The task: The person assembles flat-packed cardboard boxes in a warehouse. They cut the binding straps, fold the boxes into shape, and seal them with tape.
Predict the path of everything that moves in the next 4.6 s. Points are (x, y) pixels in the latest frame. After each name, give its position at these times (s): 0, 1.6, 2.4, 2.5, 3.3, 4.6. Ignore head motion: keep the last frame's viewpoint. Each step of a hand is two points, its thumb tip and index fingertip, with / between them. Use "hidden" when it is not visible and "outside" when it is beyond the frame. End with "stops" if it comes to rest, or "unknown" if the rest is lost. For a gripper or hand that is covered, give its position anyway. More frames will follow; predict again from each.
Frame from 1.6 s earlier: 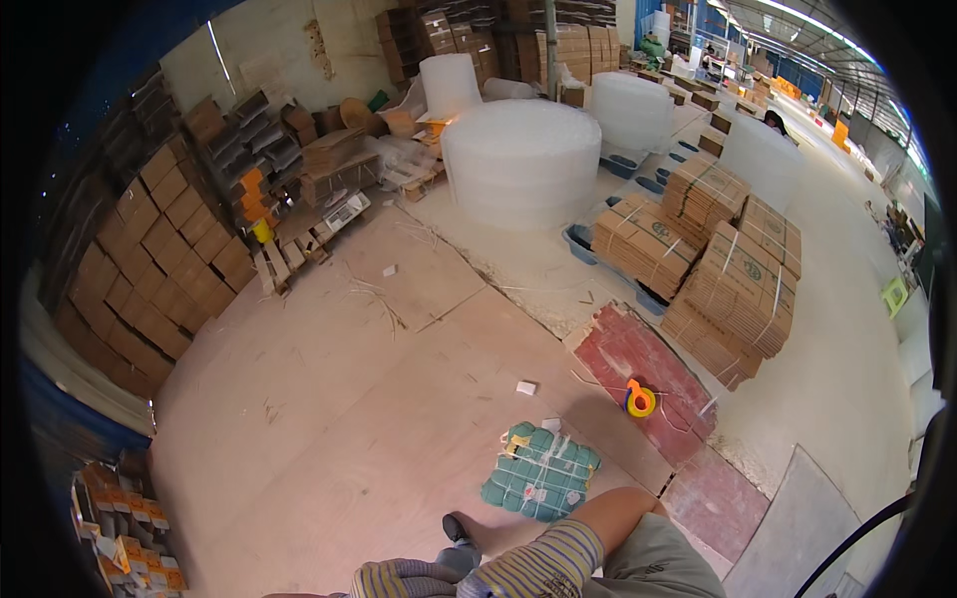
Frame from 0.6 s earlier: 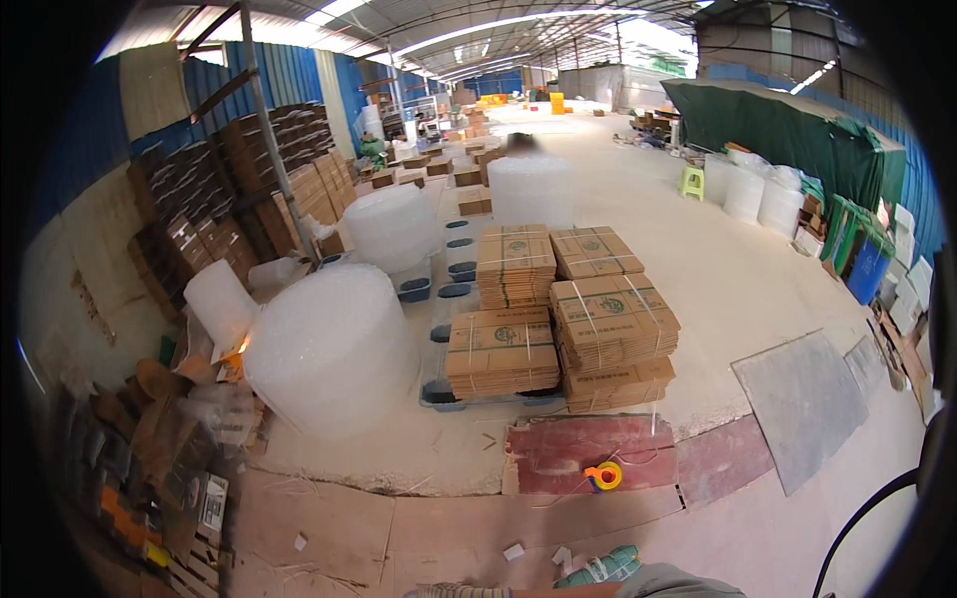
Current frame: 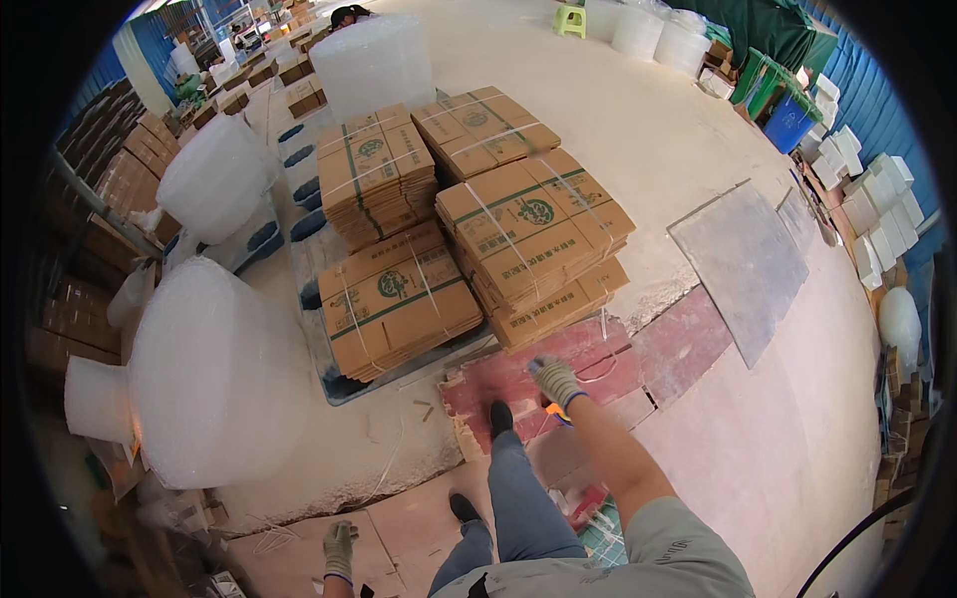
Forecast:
bundle of flattened cardboard boxes: (396, 296) (394, 303) (393, 305) (389, 308) outside outside
bundle of flattened cardboard boxes: (532, 221) (519, 221) (520, 215) (517, 214) (333, 451) outside
left hand: (347, 524)/(352, 523) (369, 303)/(356, 306) (344, 336)/(353, 341) (342, 337)/(351, 341) outside outside
right hand: (527, 361)/(531, 361) (508, 256)/(512, 265) (510, 253)/(514, 260) (511, 251)/(515, 257) (340, 363)/(359, 361) (450, 422)/(464, 412)

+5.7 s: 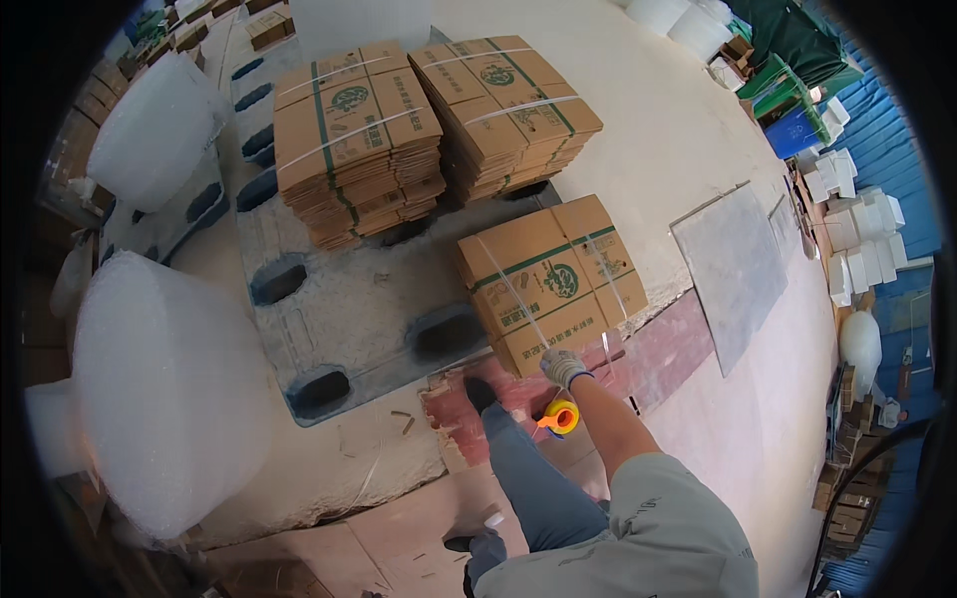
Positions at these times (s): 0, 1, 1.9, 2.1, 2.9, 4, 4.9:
bundle of flattened cardboard boxes: (550, 281) (543, 279) (566, 276) (564, 291) outside outside outside
bundle of flattened cardboard boxes: (356, 132) (340, 138) (323, 228) (298, 391) outside outside (350, 570)
left hand: (366, 586)/(373, 592) (338, 156)/(332, 143) (285, 230)/(275, 247) (227, 362)/(220, 383) outside outside outside
right hand: (542, 366)/(548, 360) (513, 343)/(519, 348) (575, 305)/(583, 314) (595, 292)/(609, 298) outside outside (382, 582)/(395, 573)

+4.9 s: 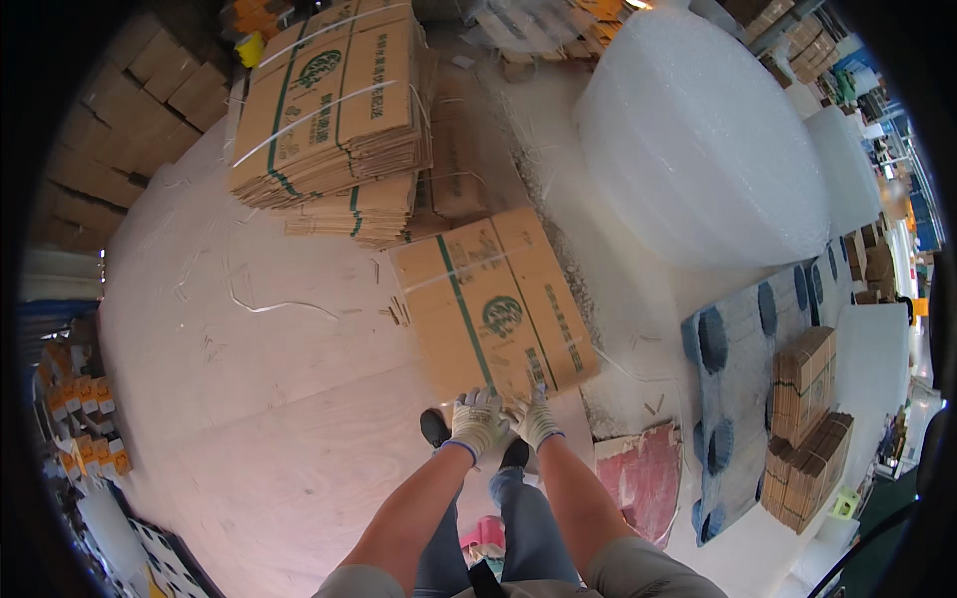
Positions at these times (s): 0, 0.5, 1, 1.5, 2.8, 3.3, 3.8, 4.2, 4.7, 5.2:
bundle of flattened cardboard boxes: (329, 102) (329, 88) (356, 89) (420, 187) (506, 304) stops
bundle of flattened cardboard boxes: (493, 306) (525, 396) stops
red stool with green tied cushion: (483, 538) (483, 538) (483, 538) (483, 538) (483, 538) (484, 575) (485, 559) (403, 494) (359, 398) (344, 400)
left hand: (504, 421)/(493, 398) (297, 194)/(294, 181) (331, 147)/(324, 152) (437, 254)/(423, 263) (378, 420)/(382, 395) (283, 415)/(281, 403) (299, 519)/(293, 513) (253, 520)/(252, 518) (173, 485)/(173, 491) (172, 355)/(174, 351)
right hand: (537, 383)/(521, 389) (575, 474)/(571, 478) (465, 459)/(462, 459) (480, 364)/(468, 352) (455, 558)/(448, 556) (483, 575)/(493, 590) (473, 562)/(477, 561) (368, 518)/(378, 517) (342, 395)/(359, 396) (298, 291)/(318, 294)

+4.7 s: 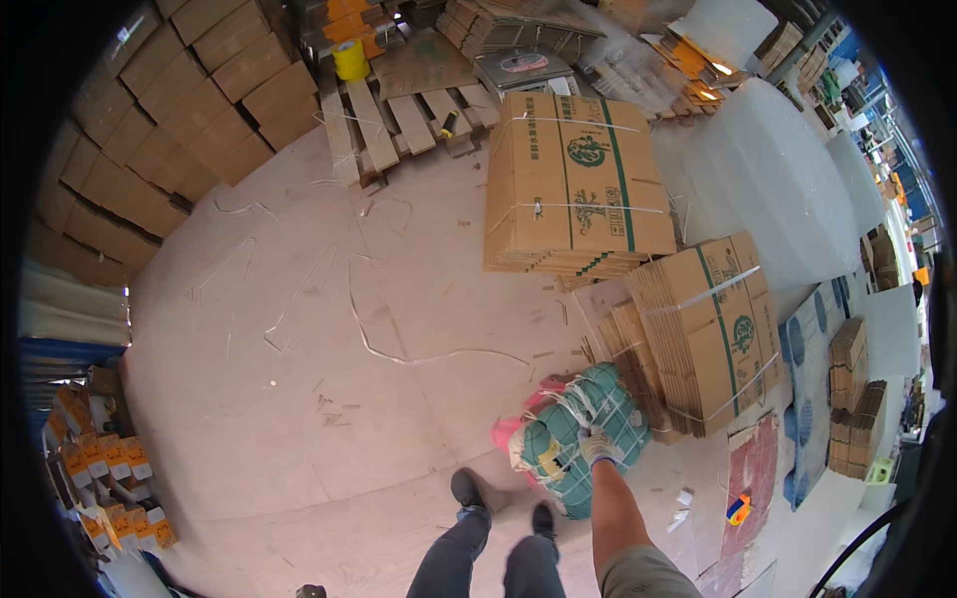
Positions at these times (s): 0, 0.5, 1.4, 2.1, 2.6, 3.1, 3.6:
bundle of flattened cardboard boxes: (576, 182) (576, 182) (585, 179) (608, 163) stops
red stool with green tied cushion: (577, 437) (567, 386) stops
yellow and black utility knife: (447, 126) (447, 126) (447, 126) (457, 119) (449, 160) (426, 239) (419, 308)
left hand: (321, 588)/(319, 595) (358, 431)/(351, 424) (519, 230)/(518, 241) (469, 130)/(455, 119) (454, 164)/(451, 166) (431, 232)/(430, 238) (421, 299)/(426, 299)
right hand: (580, 435)/(588, 432) (539, 333)/(549, 336) (647, 250)/(650, 258) (599, 182)/(620, 169) (596, 186)/(619, 174) (557, 201)/(560, 183) (557, 267)/(554, 256)

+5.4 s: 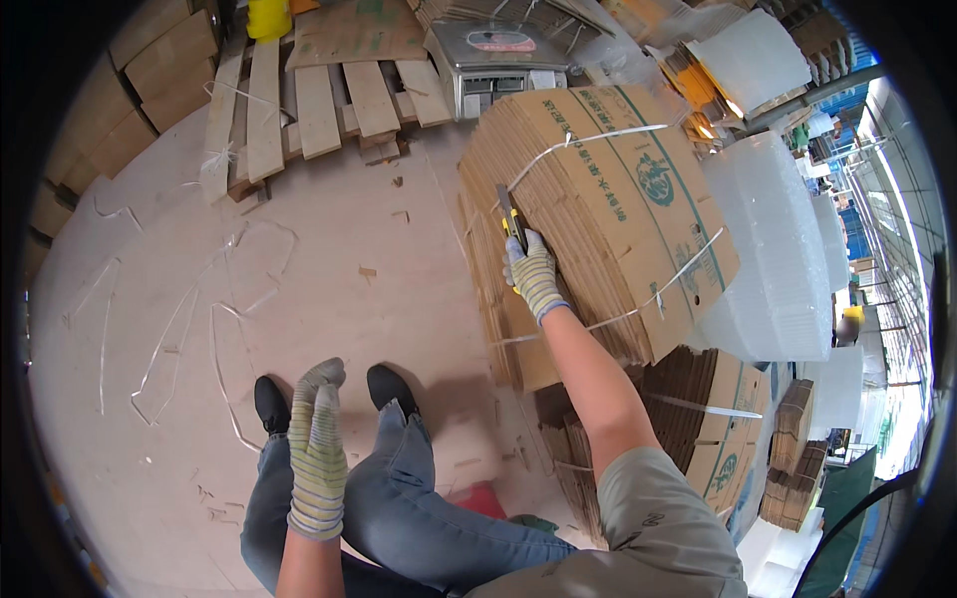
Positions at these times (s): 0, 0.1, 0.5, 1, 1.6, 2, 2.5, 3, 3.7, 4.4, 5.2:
yellow and black utility knife: (513, 227) (532, 247) (515, 217) (480, 265) (422, 319) (550, 372) (573, 344) (567, 405) (499, 370) (580, 464) (635, 467)
left hand: (328, 390)/(335, 370) (323, 388)/(333, 364) (316, 394)/(327, 374) (299, 416)/(305, 388) (273, 424)/(296, 395) (316, 414)/(323, 390) (405, 466)/(404, 444) (431, 446)/(432, 426) (410, 460)/(413, 436) (417, 457)/(429, 422) (526, 415)/(524, 393)
right hand: (510, 244)/(515, 238) (525, 259)/(530, 253) (514, 226)/(510, 231) (482, 269)/(474, 277) (425, 297)/(423, 299) (548, 391)/(561, 373) (577, 361)/(577, 355) (579, 413)/(592, 406) (499, 374)/(507, 369) (579, 479)/(592, 466) (638, 483)/(647, 477)

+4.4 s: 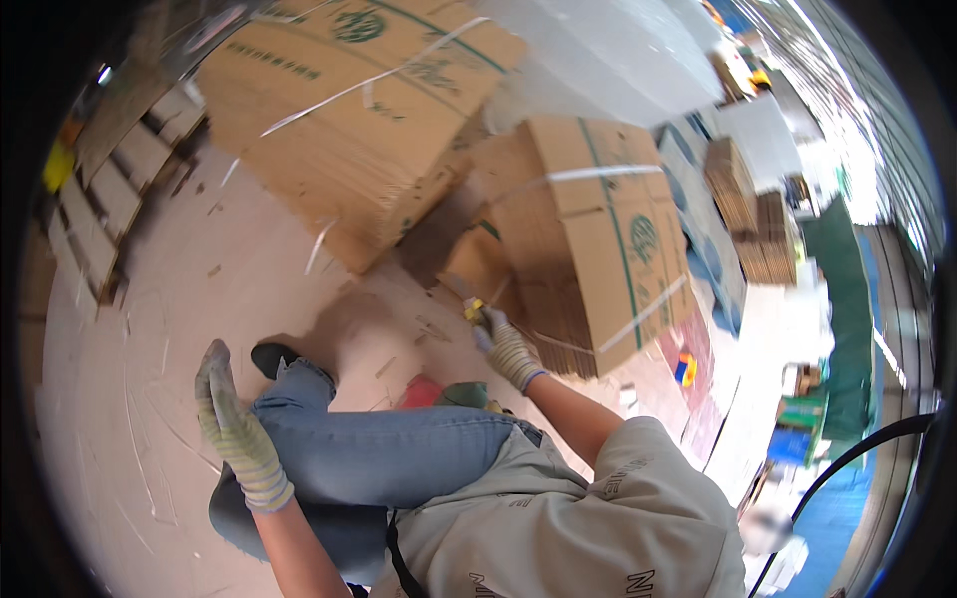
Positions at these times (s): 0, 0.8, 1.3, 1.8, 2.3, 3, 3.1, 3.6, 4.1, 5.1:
yellow and black utility knife: (477, 314) (551, 289) (548, 282) (552, 286) (548, 287) (541, 280) (534, 276) (492, 352) (490, 292) (590, 368)
left hand: (217, 379)/(219, 347) (300, 294)/(297, 276) (308, 293)/(304, 277) (307, 293)/(305, 276) (319, 294)/(313, 277) (331, 289)/(328, 277) (314, 299)/(313, 284) (392, 469)/(394, 457) (454, 403)/(453, 396) (619, 319)/(625, 297)
right hand: (477, 329)/(484, 309) (548, 303)/(558, 292) (547, 300)/(557, 286) (549, 301)/(559, 288) (546, 290)/(542, 292) (539, 287)/(538, 291) (530, 283)/(530, 288) (504, 358)/(499, 351) (494, 304)/(492, 287) (591, 377)/(586, 372)

